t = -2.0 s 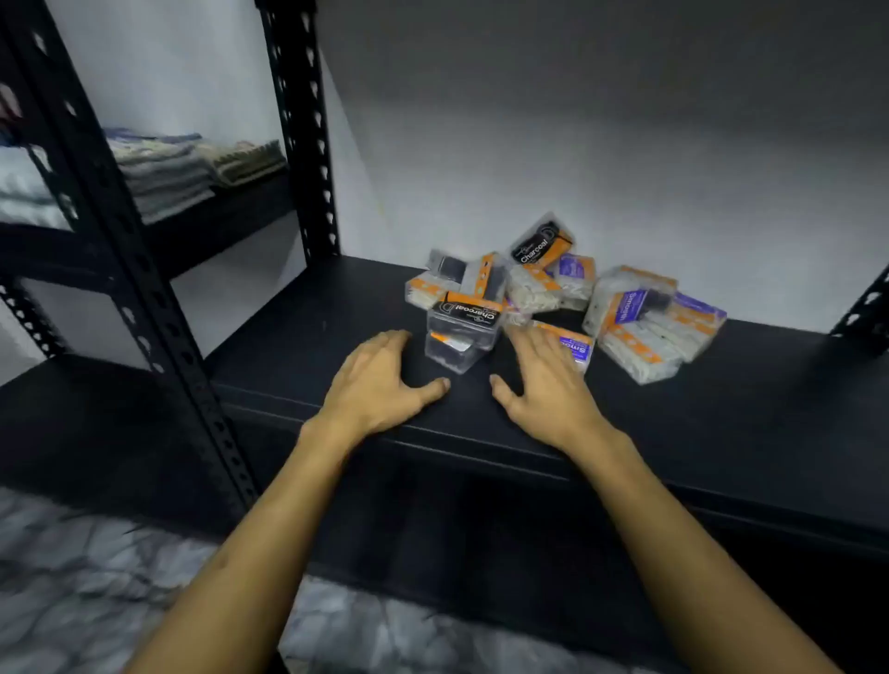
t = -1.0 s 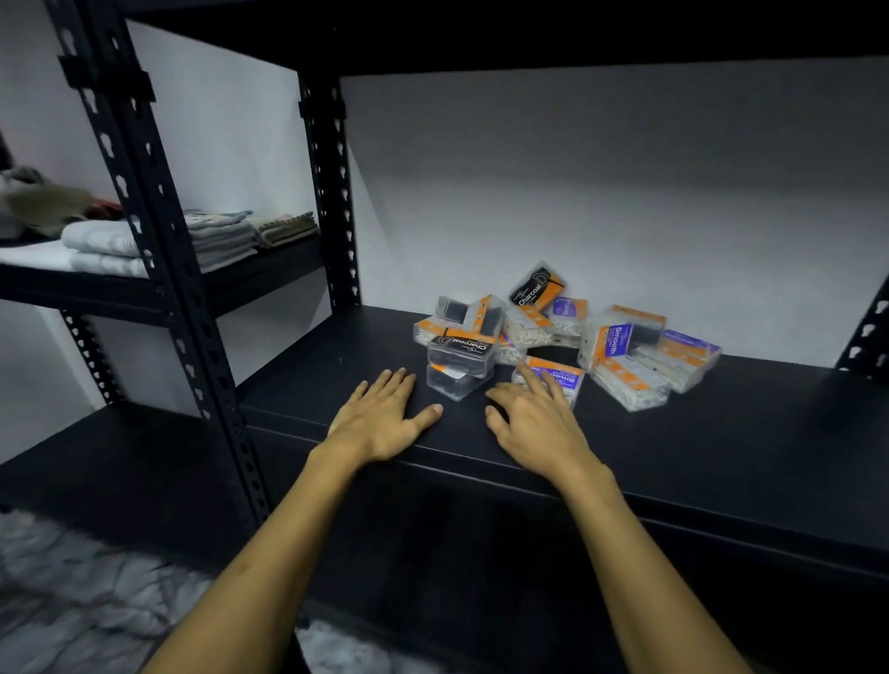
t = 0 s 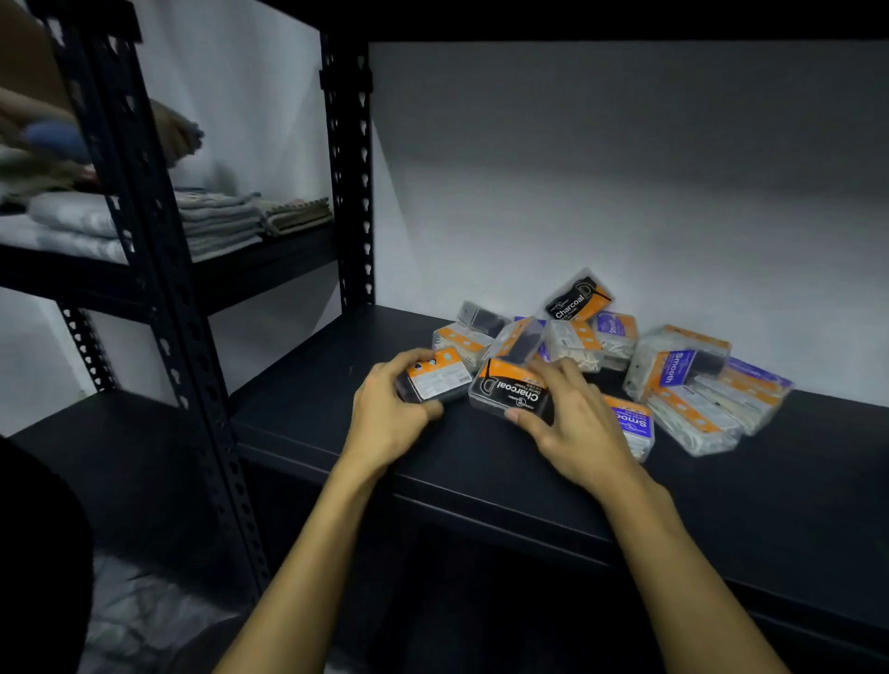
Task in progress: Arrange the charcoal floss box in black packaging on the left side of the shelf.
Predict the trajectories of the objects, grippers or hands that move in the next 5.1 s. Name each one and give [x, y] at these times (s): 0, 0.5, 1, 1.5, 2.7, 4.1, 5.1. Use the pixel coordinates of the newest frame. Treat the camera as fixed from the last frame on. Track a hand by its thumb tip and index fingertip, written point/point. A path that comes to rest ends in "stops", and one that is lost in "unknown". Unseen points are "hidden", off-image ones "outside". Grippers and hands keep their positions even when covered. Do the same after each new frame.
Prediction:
black charcoal floss box: [435, 377] [406, 380] [419, 378] [399, 376] [384, 379] [351, 379] [346, 385]
black charcoal floss box: [510, 389] [510, 399] [507, 400] [510, 397] [484, 379] [426, 392] [419, 398]
left hand: [444, 407]/[439, 354] [397, 397]/[410, 349] [468, 366]/[416, 331] [401, 384]/[409, 341] [395, 375]/[393, 348] [349, 379]/[354, 340] [341, 386]/[347, 352]
right hand: [509, 408]/[527, 359] [513, 428]/[519, 364] [510, 413]/[515, 372] [511, 412]/[517, 374] [485, 393]/[507, 348] [427, 407]/[439, 376] [413, 411]/[419, 376]

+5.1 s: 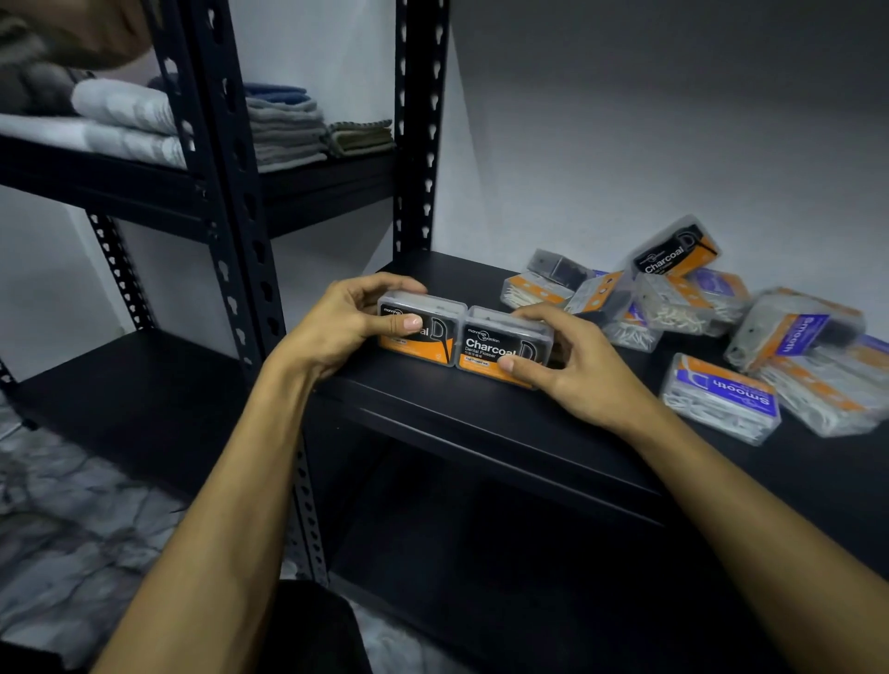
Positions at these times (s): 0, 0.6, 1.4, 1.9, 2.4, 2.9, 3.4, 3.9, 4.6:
black charcoal floss box: [599, 295] [599, 295] [583, 308] [576, 314] [556, 373] [579, 370] [576, 341] stops
black charcoal floss box: [558, 270] [558, 270] [558, 270] [558, 270] [558, 284] [569, 268] [561, 255] [505, 289] [491, 285]
left hand: [418, 327]/[423, 292] [417, 329]/[426, 295] [417, 251]/[421, 288] [581, 210]/[537, 227] [530, 282]/[547, 266] [564, 292]/[559, 245] [562, 271]/[603, 221] [490, 279]/[530, 279] [510, 293]/[507, 259]
right hand: [501, 361]/[507, 323] [502, 367]/[509, 328] [607, 289]/[615, 282] [594, 321]/[600, 272] [592, 347]/[580, 318] [599, 361]/[611, 323] [592, 350]/[593, 308] [598, 337]/[581, 290] [600, 339]/[603, 285]

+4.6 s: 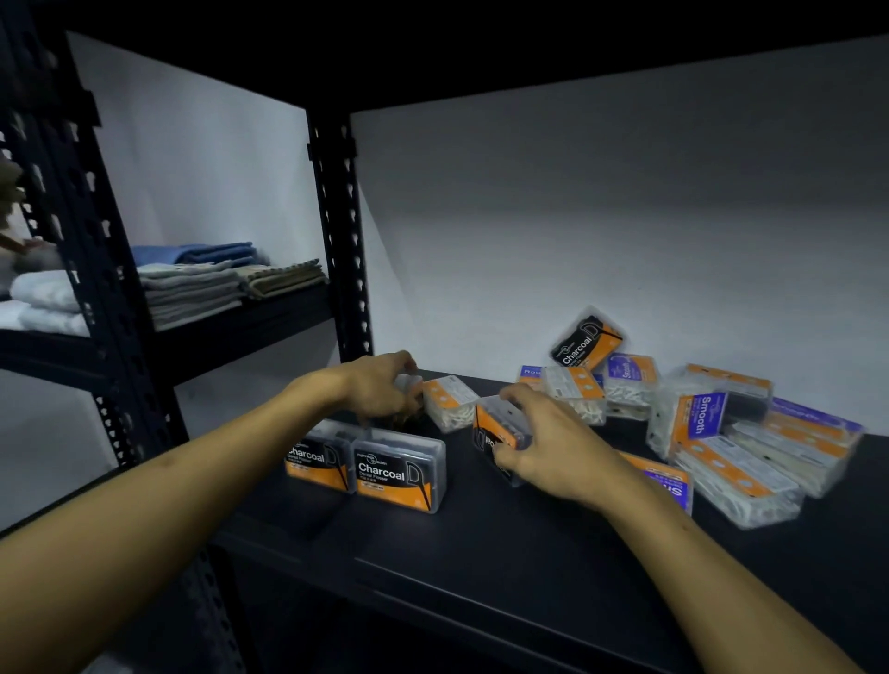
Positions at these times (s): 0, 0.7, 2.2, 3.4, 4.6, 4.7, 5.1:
black charcoal floss box: [500, 438] [525, 384] [476, 431] [399, 447] [344, 445] stops
black charcoal floss box: [401, 397] [404, 349] [371, 403] [339, 419] stops
left hand: [415, 405]/[417, 370] [402, 356]/[432, 305] [355, 406]/[380, 385] [326, 385]/[348, 404] [325, 406]/[334, 400] stops
right hand: [494, 446]/[497, 388] [519, 406]/[529, 344] [477, 440]/[476, 402] [436, 426]/[430, 412] [376, 490]/[399, 431] [376, 489]/[397, 430] [372, 491]/[397, 421]

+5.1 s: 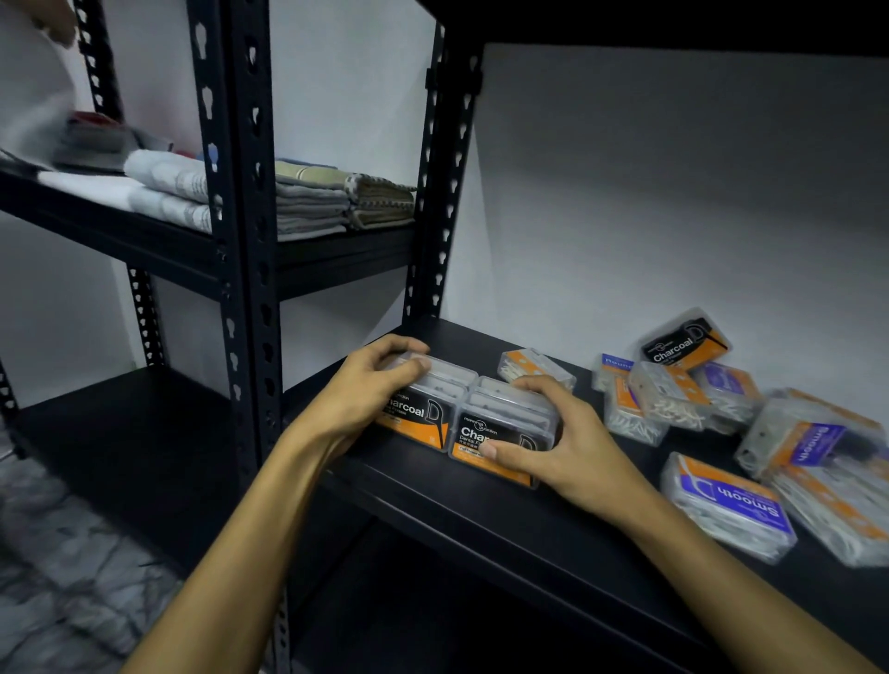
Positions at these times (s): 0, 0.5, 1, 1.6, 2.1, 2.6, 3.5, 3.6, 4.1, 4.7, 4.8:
black charcoal floss box: [513, 406] [511, 409] [516, 410] [540, 414] stops
black charcoal floss box: [682, 343] [682, 343] [682, 343] [682, 343] [695, 340] [749, 337] [727, 456] [726, 475] [734, 486] [645, 380] [580, 340]
black charcoal floss box: [833, 414] [833, 414] [833, 414] [833, 414] [814, 416] [800, 414] [872, 503] [855, 501] [847, 503] [720, 491] [701, 476]
left hand: [428, 361]/[430, 353] [428, 363]/[436, 352] [425, 352]/[426, 333] [631, 334]/[616, 315] [703, 350]/[678, 309] [742, 350]/[751, 302] [740, 457]/[760, 392] [739, 477]/[762, 412] [738, 488]/[761, 430] [629, 377]/[677, 336] [569, 338]/[616, 298]
right hand: [484, 452]/[505, 386] [481, 452]/[509, 387] [482, 457]/[510, 375] [781, 420]/[782, 407] [871, 456]/outside [820, 438]/[856, 417] outside outside outside [748, 515]/[802, 477] [714, 493]/[734, 433]

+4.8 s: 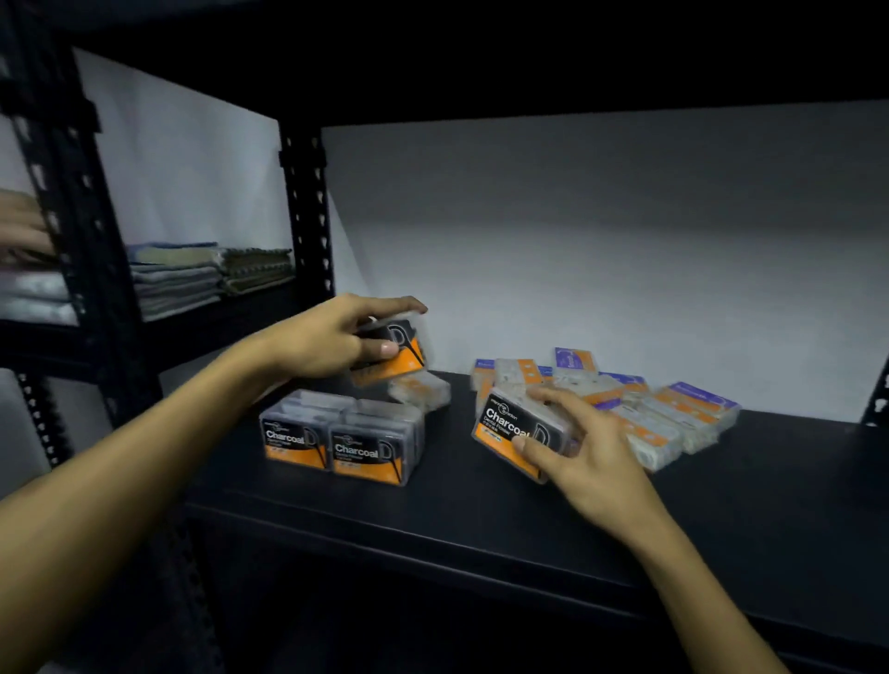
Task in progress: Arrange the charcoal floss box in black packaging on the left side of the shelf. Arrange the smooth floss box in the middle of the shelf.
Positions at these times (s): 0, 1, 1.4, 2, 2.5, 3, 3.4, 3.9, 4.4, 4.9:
black charcoal floss box: [388, 350] [330, 381] [329, 385] stops
black charcoal floss box: [522, 434] [454, 409] [456, 411] [429, 408] [394, 396] [387, 398] [388, 399] [397, 399] stops
purple smooth floss box: [555, 451] [555, 451] [555, 451] [555, 451] [555, 451] [555, 451] [555, 451] [555, 451] [530, 452] [542, 454]
left hand: [394, 350]/[425, 313] [355, 363]/[366, 361] [323, 366]/[337, 372] [321, 379]/[341, 384] [319, 377]/[340, 382] [269, 369]/[302, 376] [296, 393]/[316, 378] [274, 365]/[299, 370] [378, 335]/[386, 328] [549, 453]/[539, 427]
right hand: [515, 441]/[523, 394] [444, 390]/[442, 378] [445, 390]/[437, 388] [422, 389]/[414, 378] [363, 424]/[383, 381] [359, 452]/[380, 367] [356, 450]/[376, 374] [379, 400]/[391, 348] [543, 477]/[547, 420] [594, 496]/[583, 472]

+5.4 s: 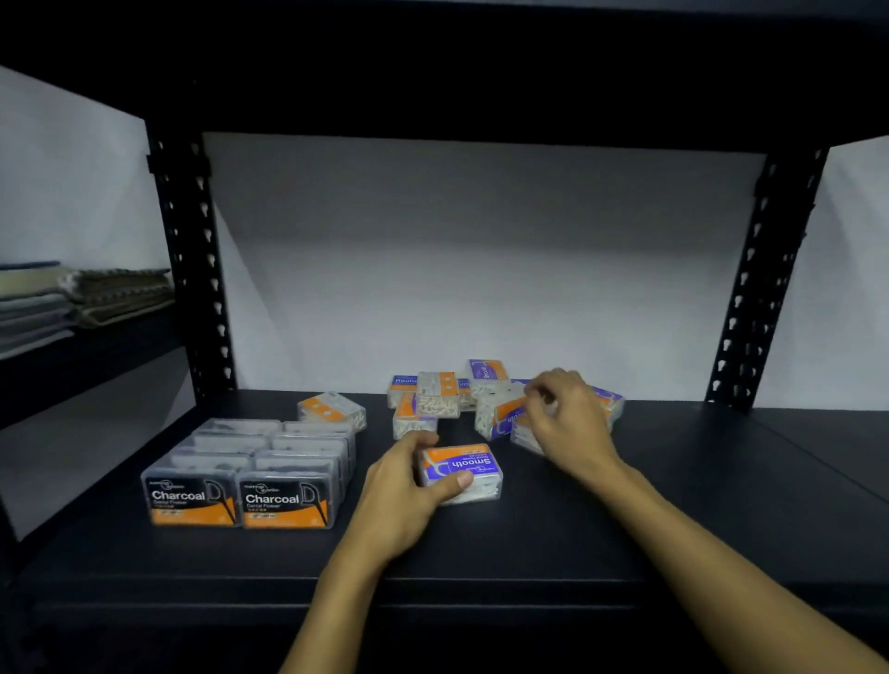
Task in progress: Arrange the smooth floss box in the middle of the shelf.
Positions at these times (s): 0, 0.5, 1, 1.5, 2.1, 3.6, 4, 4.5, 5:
purple smooth floss box: [460, 472] [459, 472] [461, 469] [468, 483] [457, 461] [456, 486] [456, 486] [455, 510] [457, 503]
purple smooth floss box: [503, 411] [503, 418] [490, 427] [559, 464] [563, 465] [561, 477] [572, 481] [551, 502] [545, 502]
left hand: [467, 477]/[439, 436] [469, 504]/[438, 432] [478, 466]/[439, 411] [498, 478]/[488, 427] [480, 447]/[455, 413] [477, 479]/[452, 459] [473, 500]/[445, 437] [467, 530]/[439, 492] [469, 521]/[447, 479]
right hand: [532, 397]/[527, 397] [510, 420]/[510, 381] [496, 427]/[499, 395] [563, 473]/[568, 440] [564, 471]/[565, 433] [566, 495]/[588, 461] [570, 503]/[562, 453] [559, 519]/[539, 470] [556, 524]/[544, 481]

